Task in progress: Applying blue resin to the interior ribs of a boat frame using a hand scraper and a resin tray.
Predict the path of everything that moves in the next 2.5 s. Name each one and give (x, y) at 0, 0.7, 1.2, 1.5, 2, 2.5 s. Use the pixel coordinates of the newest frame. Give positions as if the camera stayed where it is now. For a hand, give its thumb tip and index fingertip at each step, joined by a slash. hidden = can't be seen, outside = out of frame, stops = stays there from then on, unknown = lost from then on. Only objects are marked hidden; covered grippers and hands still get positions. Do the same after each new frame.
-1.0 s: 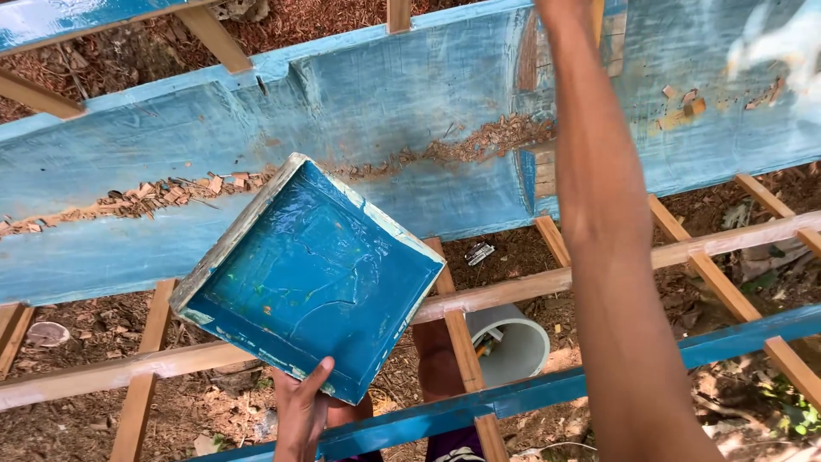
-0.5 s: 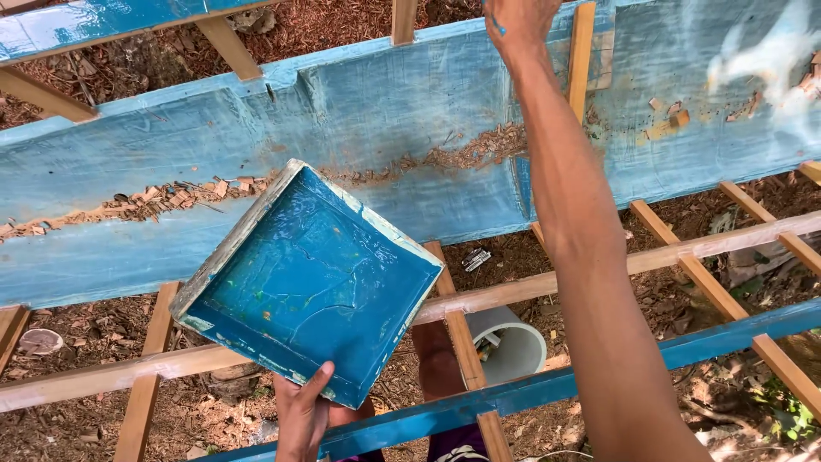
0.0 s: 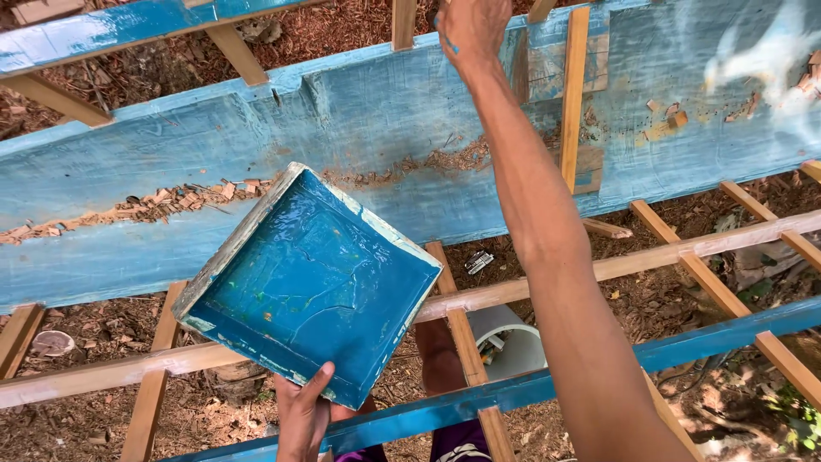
square tray of blue resin: (310, 284) (310, 286) (310, 286) (303, 295) (245, 365) outside
hand scraper with yellow handle: hidden hidden (432, 20) (402, 84) (607, 264) outside
left hand: (329, 362)/(286, 331) (328, 365)/(283, 333) (329, 370)/(286, 335) (325, 385)/(283, 343) outside/(231, 418) outside
right hand: (452, 11)/(458, 6) (549, 18)/outside (432, 35)/(433, 10) (404, 90)/(411, 71) (633, 278)/(634, 250) outside

